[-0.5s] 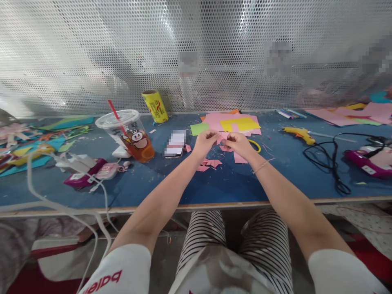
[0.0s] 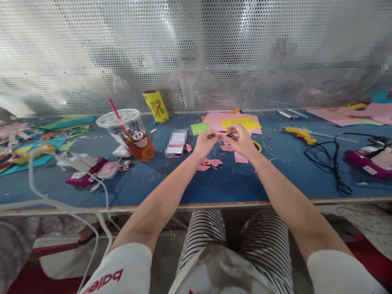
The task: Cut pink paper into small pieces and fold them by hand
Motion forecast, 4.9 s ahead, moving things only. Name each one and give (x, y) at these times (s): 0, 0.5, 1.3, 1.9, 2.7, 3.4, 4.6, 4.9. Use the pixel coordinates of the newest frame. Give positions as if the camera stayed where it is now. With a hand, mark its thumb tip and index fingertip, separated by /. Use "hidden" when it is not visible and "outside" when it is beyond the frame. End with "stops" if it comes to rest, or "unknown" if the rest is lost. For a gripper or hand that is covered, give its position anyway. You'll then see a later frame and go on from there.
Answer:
right hand: (224, 138)/(227, 131) (225, 140)/(223, 136) (224, 142)/(222, 144) (223, 145)/(218, 146) (223, 139)/(223, 140) stops

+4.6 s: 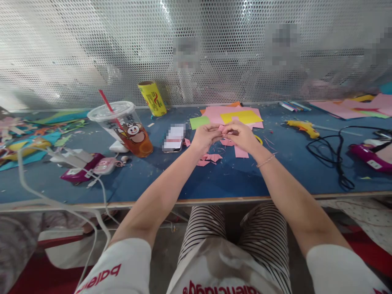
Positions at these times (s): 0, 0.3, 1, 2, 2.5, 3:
left hand: (224, 133)/(223, 127) (222, 132)/(223, 127) (225, 131)/(224, 126) (227, 133)/(223, 130) (225, 133)/(222, 131) (222, 134)/(220, 135)
right hand: (224, 136)/(223, 136) (224, 136)/(223, 135) (225, 130)/(225, 131) (224, 131)/(226, 128) (223, 132)/(224, 128) (220, 133)/(220, 131)

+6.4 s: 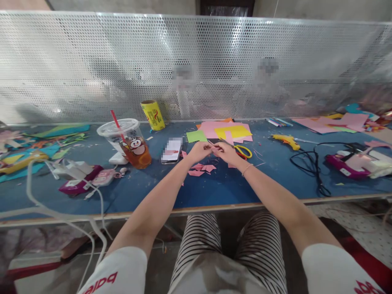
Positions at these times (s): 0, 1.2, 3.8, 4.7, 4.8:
scissors with red and yellow handles: (239, 149) (229, 147) (217, 145) stops
small pink paper piece: (212, 145) (209, 141) (204, 132) stops
left hand: (214, 150)/(214, 151) (214, 144)/(211, 142) (206, 133)/(203, 132) stops
right hand: (212, 149)/(211, 148) (229, 150)/(235, 146) (215, 152)/(218, 150) stops

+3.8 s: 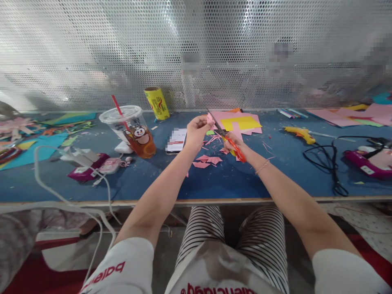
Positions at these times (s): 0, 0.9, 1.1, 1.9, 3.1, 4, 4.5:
scissors with red and yellow handles: (225, 136) (224, 137) (224, 137) (238, 130) (249, 140) stops
small pink paper piece: (225, 151) (225, 151) (225, 151) (225, 151) (225, 151) (225, 146) (223, 139)
right hand: (223, 143)/(225, 142) (223, 142)/(225, 141) (223, 143)/(225, 141) (234, 129)/(240, 133) (228, 150)/(227, 146) (231, 148)/(225, 149) (228, 142)/(229, 140)

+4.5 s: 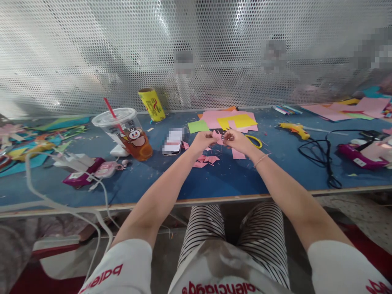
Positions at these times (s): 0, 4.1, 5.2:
scissors with red and yellow handles: (247, 139) (220, 134) (234, 125)
small pink paper piece: (219, 138) (204, 121) (214, 126)
left hand: (220, 139)/(217, 141) (208, 122)/(206, 123) (216, 129)/(212, 129)
right hand: (224, 141)/(225, 139) (217, 144)/(223, 141) (222, 133)/(231, 131)

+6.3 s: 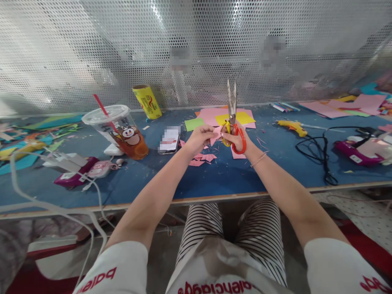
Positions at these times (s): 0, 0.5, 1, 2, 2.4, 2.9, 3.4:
small pink paper piece: (216, 135) (216, 137) (216, 145) stops
small pink paper piece: hidden hidden hidden (212, 137) (214, 133) (218, 133) (219, 134)
left hand: (219, 136)/(216, 135) (218, 138)/(216, 138) (206, 142)/(207, 140) (216, 141)/(213, 140) (218, 130)/(213, 133) (223, 135)/(217, 135) (223, 133)/(219, 136)
right hand: (221, 134)/(226, 131) (225, 128)/(234, 123) (235, 131)/(235, 126) (229, 132)/(235, 127) (219, 135)/(228, 128) (219, 131)/(229, 125) (219, 130)/(229, 125)

